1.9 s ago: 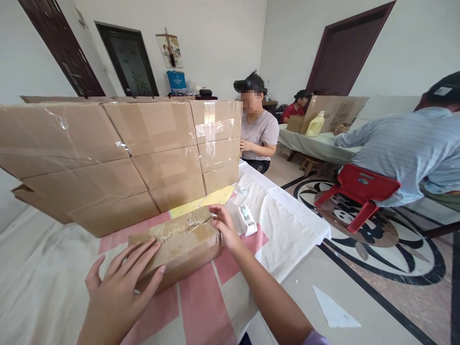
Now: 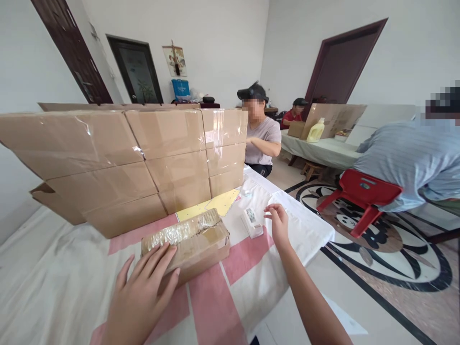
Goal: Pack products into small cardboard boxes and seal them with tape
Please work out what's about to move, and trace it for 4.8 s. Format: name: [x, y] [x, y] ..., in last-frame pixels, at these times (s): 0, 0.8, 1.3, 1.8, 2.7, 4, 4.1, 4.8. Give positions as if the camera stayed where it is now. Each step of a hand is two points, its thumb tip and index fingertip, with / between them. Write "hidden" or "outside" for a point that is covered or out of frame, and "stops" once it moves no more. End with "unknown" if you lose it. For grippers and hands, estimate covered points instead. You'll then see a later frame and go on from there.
long cardboard box with wrinkled tape: [187, 246] [170, 252] stops
left hand: [172, 271]/[177, 248] [258, 234]/[262, 223] [249, 211]/[249, 209] [249, 211]/[250, 210] [249, 210]/[250, 210] [261, 233]/[256, 207] stops
right hand: [271, 210]/[269, 211] [264, 210]/[261, 210] [262, 211]/[259, 213] [257, 216]/[257, 215] [255, 217]/[256, 211] [256, 217]/[257, 214] [256, 218]/[258, 214] [257, 222]/[259, 218]

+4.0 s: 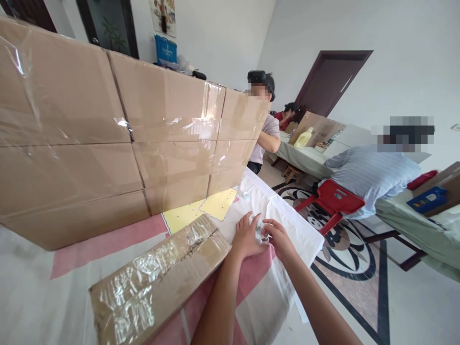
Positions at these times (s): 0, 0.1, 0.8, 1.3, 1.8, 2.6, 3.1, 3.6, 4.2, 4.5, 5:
right hand: [264, 228]/[263, 223] [265, 229]/[264, 224] [267, 234]/[266, 229] [267, 239]/[270, 235] [266, 237]/[271, 239] [267, 240]/[271, 243] [266, 241]/[274, 244] [266, 239]/[273, 244] [266, 239]/[271, 244] [266, 239]/[269, 245] [270, 239]/[272, 245]

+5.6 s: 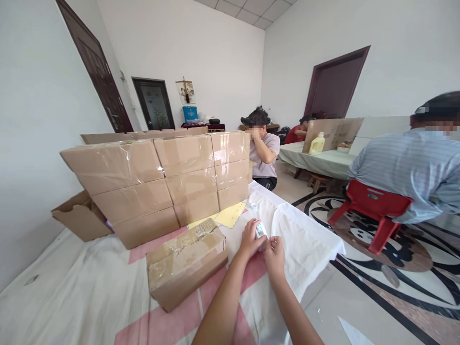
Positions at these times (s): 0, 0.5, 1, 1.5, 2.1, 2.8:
long cardboard box with wrinkled tape: [187, 262] [187, 262] [187, 262] [187, 262] [191, 248] [194, 244]
strip of clear tape: hidden [269, 245] [251, 249] [232, 265] [143, 271] [150, 266]
left hand: [264, 238]/[262, 222] [265, 241]/[260, 222] [249, 248]/[252, 252] [232, 270]/[233, 274] [146, 266]/[134, 280] [155, 259]/[142, 269]
right hand: [265, 237]/[269, 243] [267, 241]/[270, 245] [248, 253]/[250, 250] [236, 268]/[236, 259] [205, 244]/[201, 228] [208, 244]/[204, 232]

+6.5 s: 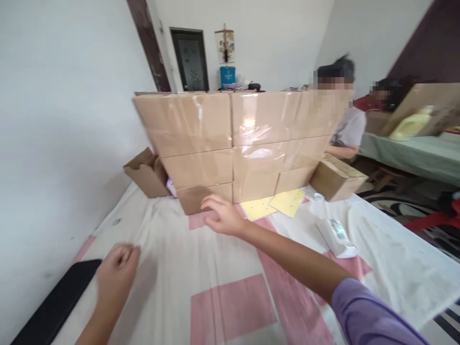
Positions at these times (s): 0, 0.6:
left hand: [139, 247]/[129, 262] [146, 183]/[147, 185]
right hand: [204, 217]/[199, 212] [164, 199]/[174, 184]

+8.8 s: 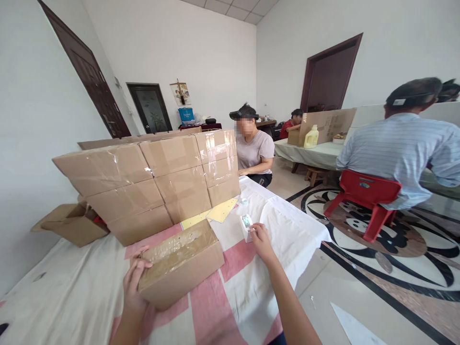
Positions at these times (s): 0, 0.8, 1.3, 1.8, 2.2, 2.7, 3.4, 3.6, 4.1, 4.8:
left hand: [141, 261]/[149, 271] [140, 262]/[149, 268] [141, 262]/[149, 269] [140, 263]/[149, 270] [126, 271]/[127, 268] [258, 241]/[261, 245] [254, 235]/[249, 217] [253, 233]/[249, 218] [251, 233]/[251, 223] [251, 233]/[249, 227]

